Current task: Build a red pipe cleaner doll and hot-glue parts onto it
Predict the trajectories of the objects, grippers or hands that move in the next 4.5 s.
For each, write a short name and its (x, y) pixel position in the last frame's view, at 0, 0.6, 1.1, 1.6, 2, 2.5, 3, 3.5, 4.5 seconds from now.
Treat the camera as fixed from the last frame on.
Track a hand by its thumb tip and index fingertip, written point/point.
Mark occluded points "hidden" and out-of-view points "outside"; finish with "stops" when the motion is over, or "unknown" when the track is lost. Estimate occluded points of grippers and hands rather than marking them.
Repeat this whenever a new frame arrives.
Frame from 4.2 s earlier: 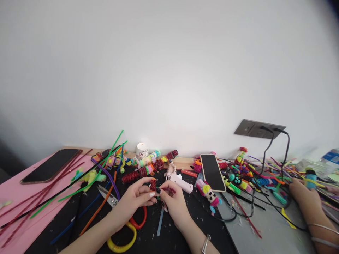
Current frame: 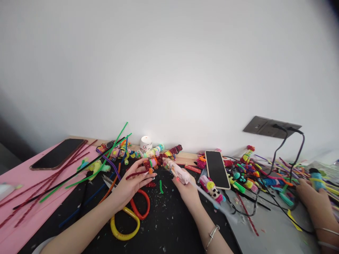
red pipe cleaner doll: (148, 167) (149, 170) (149, 169) (149, 169) (149, 169) (149, 169) (149, 169) (154, 176) (154, 175)
pale pink hot glue gun: (177, 171) (173, 177) (173, 177) (173, 176) (173, 176) (176, 172) (173, 174) (176, 175) (176, 175)
left hand: (149, 171)/(148, 159) (150, 172)/(150, 161) (149, 172)/(150, 161) (149, 171)/(149, 161) (149, 172)/(150, 161) (149, 170)/(149, 161) (149, 174)/(151, 162) (153, 179)/(156, 169) (154, 177)/(156, 167)
right hand: (174, 178)/(172, 172) (169, 183)/(169, 176) (169, 183)/(171, 179) (169, 182)/(172, 179) (169, 182)/(171, 178) (175, 179)/(176, 178) (176, 182)/(174, 165) (161, 188)/(156, 188) (166, 185)/(160, 186)

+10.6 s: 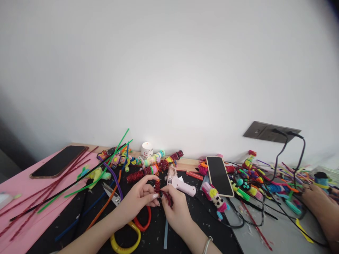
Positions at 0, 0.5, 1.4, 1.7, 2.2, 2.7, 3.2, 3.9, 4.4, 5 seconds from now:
red pipe cleaner doll: (157, 187) (158, 188) (158, 187) (158, 187) (157, 186) (153, 177) (150, 176) stops
left hand: (159, 194)/(159, 181) (160, 196)/(159, 182) (160, 191)/(160, 178) (159, 190)/(160, 179) (159, 189)/(158, 177) (151, 180)/(152, 168) (147, 174)/(151, 167) stops
right hand: (165, 197)/(160, 196) (165, 200)/(162, 202) (164, 195)/(161, 199) (163, 195)/(159, 196) (164, 195)/(159, 194) (178, 186)/(175, 176) (181, 189)/(181, 174) unknown

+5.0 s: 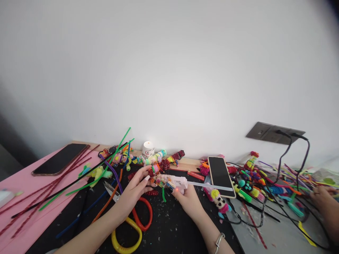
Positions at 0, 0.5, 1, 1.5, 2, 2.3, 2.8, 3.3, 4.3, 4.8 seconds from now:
red pipe cleaner doll: (151, 176) (151, 176) (148, 173) (149, 174) (157, 185) (158, 187) (158, 188) (159, 189) (161, 191) (159, 187)
pale pink hot glue gun: (174, 183) (175, 182) (181, 173) (177, 176) (182, 179) stops
left hand: (151, 175)/(152, 167) (150, 175)/(151, 165) (147, 172)/(147, 164) (150, 173)/(148, 167) (158, 185)/(156, 181) (159, 189)/(157, 185) (159, 191)/(157, 187) (158, 191)/(157, 189) (162, 191)/(157, 189) (159, 187)/(154, 183)
right hand: (172, 189)/(169, 181) (172, 187)/(169, 180) (182, 180)/(180, 177) (181, 184)/(180, 171) (163, 199)/(155, 195) (160, 201)/(156, 202) (165, 202)/(160, 205) (170, 193)/(167, 193) (173, 188)/(169, 190) (174, 188)/(166, 186)

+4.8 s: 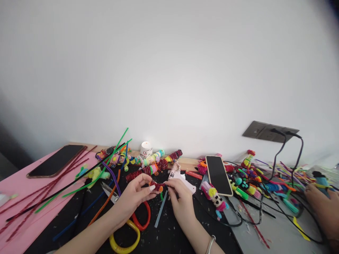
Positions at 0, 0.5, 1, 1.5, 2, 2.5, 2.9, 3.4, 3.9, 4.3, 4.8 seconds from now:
red pipe cleaner doll: (156, 187) (158, 188) (157, 188) (157, 187) (158, 188) (160, 193) (160, 196) (159, 195) (155, 187) stops
left hand: (156, 187)/(152, 183) (156, 187)/(152, 186) (155, 187)/(151, 185) (155, 187)/(152, 184) (156, 189)/(152, 184) (159, 195)/(156, 190) (161, 198)/(156, 194) (160, 199)/(158, 191) (157, 190)/(157, 181) (155, 192)/(156, 181) (157, 194)/(158, 187)
right hand: (171, 187)/(164, 185) (169, 189)/(162, 186) (168, 189)/(162, 187) (167, 190)/(162, 188) (167, 192)/(161, 190) (171, 188)/(164, 186) (170, 190)/(163, 188) (167, 191)/(161, 192) (171, 189)/(169, 175) (171, 191)/(169, 179) (170, 191)/(164, 189)

